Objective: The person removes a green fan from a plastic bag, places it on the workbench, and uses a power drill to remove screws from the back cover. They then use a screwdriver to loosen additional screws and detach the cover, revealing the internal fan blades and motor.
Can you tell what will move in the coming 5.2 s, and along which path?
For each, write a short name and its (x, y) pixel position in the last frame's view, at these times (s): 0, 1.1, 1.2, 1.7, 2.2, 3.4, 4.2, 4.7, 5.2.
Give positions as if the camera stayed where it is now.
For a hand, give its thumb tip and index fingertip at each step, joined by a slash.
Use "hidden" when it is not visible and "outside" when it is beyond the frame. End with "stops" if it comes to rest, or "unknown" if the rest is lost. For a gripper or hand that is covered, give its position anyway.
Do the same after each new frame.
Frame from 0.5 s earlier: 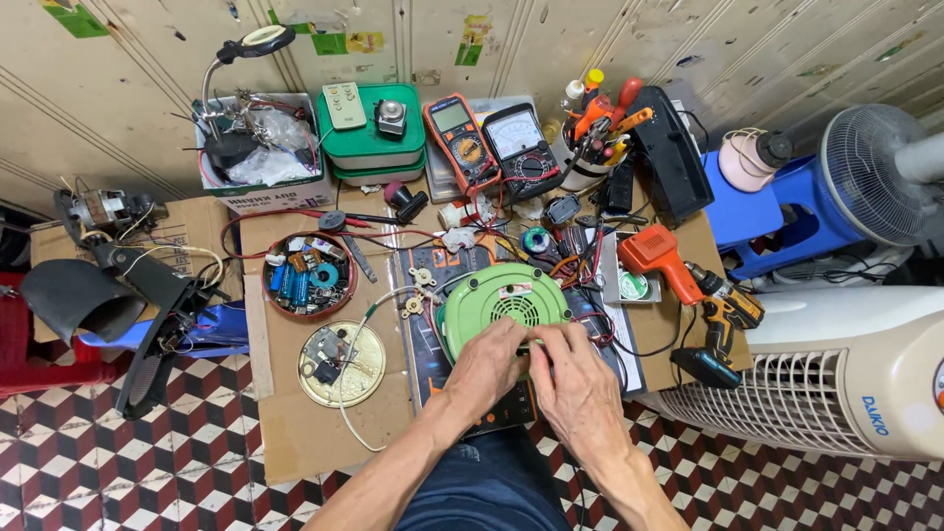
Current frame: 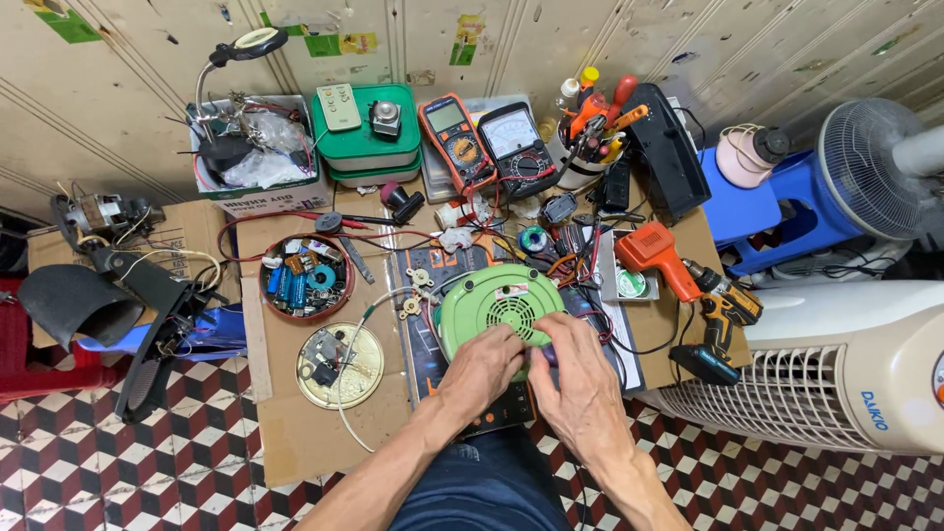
green vented plastic cover: (503, 313) (518, 320) (517, 322) (517, 317) (511, 322) (598, 310) (561, 277) (583, 247) (624, 302)
left hand: (515, 366)/(524, 341) (496, 306)/(461, 279) (491, 304)/(459, 281) (492, 301)/(460, 279) (443, 308)/(449, 290) (432, 319)/(443, 321) (437, 319)/(437, 315) (455, 324)/(439, 299) (552, 259)/(542, 254)
right hand: (535, 353)/(540, 325) (558, 319)/(565, 292) (553, 319)/(560, 292) (560, 313)/(558, 286) (564, 309)/(563, 284) (600, 306)/(583, 307) (588, 288)/(578, 278) (601, 277)/(593, 270) (602, 325)/(602, 307)

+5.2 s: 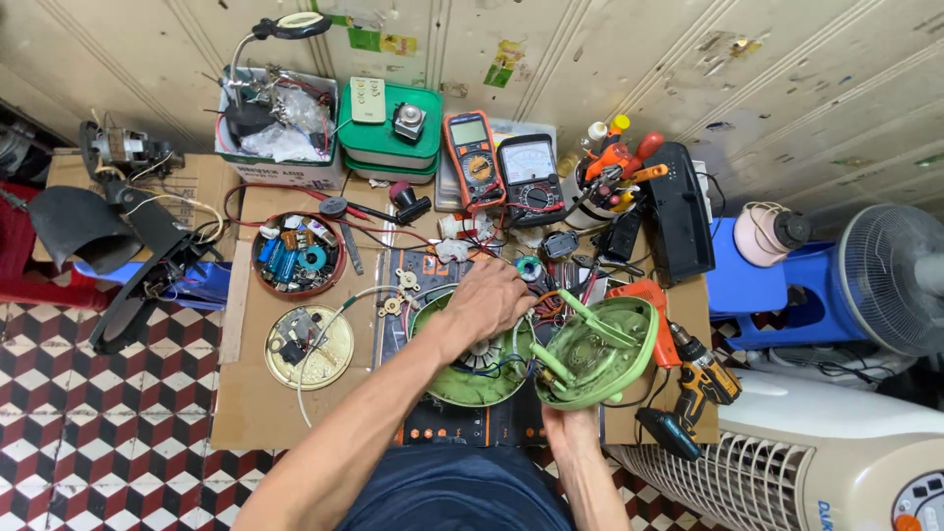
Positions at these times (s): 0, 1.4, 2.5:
green vented plastic cover: (599, 353) (591, 372) (593, 365)
left hand: (532, 297)/(524, 288) (446, 313)/(454, 301) (434, 365)/(429, 342)

